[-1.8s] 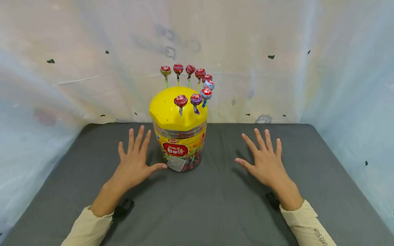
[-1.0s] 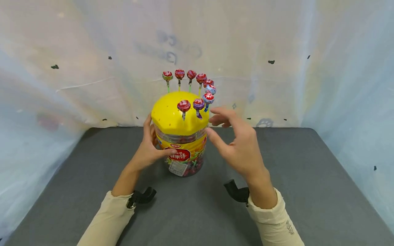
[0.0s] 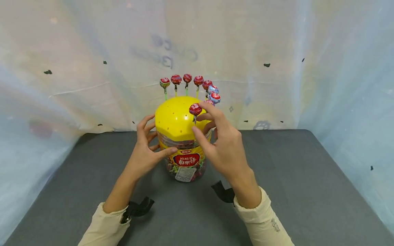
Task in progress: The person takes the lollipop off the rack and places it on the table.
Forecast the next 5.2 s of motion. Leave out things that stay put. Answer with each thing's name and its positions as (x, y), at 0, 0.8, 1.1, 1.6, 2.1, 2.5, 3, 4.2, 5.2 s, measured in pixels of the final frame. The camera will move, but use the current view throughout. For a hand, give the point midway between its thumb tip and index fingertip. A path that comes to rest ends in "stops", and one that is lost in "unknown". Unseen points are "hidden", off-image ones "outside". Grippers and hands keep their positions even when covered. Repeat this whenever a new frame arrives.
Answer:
red lollipop: (195, 116) (194, 116) (199, 117) (204, 117) (204, 117) (214, 114) (216, 123) (223, 142) (218, 155)
left hand: (161, 131) (168, 136) stops
right hand: (193, 117) (191, 117) (194, 118) (199, 116) (199, 116) (208, 113) (211, 122) (218, 140) (213, 154)

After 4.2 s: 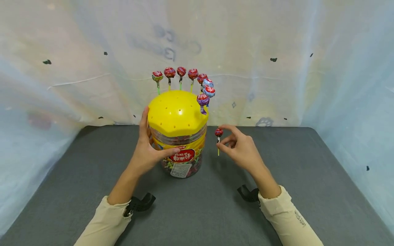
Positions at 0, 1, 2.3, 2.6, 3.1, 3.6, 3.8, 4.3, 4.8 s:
red lollipop: (219, 139) (215, 153) stops
right hand: (215, 137) (212, 151) (212, 152) (212, 152) (213, 151) (213, 149) (213, 145) (215, 127) (208, 109)

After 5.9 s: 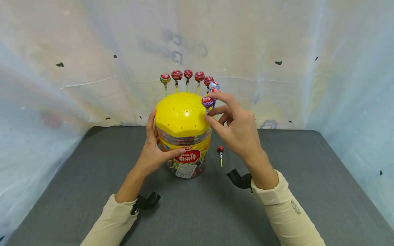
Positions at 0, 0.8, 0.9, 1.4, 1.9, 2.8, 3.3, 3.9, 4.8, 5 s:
purple lollipop: (207, 108) (213, 102) (214, 103) (228, 117) (233, 135) (231, 135) (231, 138) (232, 143) (233, 154) (233, 155)
right hand: (204, 107) (210, 101) (212, 102) (225, 117) (231, 135) (229, 134) (228, 136) (229, 142) (230, 153) (230, 154)

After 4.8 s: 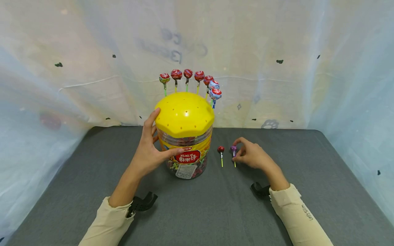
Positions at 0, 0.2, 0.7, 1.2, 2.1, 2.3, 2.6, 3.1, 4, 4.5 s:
right hand: (231, 153) (231, 154) (231, 154) (231, 153) (232, 131) (227, 120) (221, 102) (213, 98) stops

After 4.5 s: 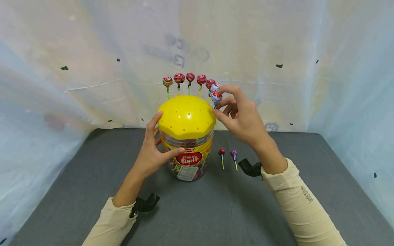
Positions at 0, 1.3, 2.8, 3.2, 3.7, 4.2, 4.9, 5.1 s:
blue lollipop with yellow stick: (215, 103) (230, 117) (243, 139) (243, 143) (244, 147) (245, 151) (248, 155) (247, 158)
right hand: (213, 102) (228, 116) (241, 138) (240, 143) (241, 146) (243, 150) (244, 153) (244, 156)

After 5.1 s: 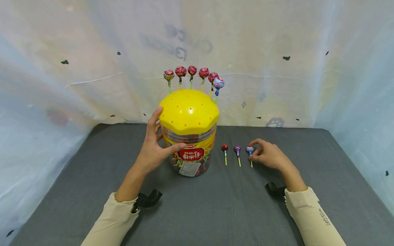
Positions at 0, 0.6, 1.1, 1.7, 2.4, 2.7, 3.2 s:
left hand: (170, 127) (170, 127) (170, 127) (170, 127) (171, 130) (170, 130) (182, 124)
right hand: (247, 152) (247, 152) (247, 153) (247, 153) (247, 145) (245, 138) (242, 130)

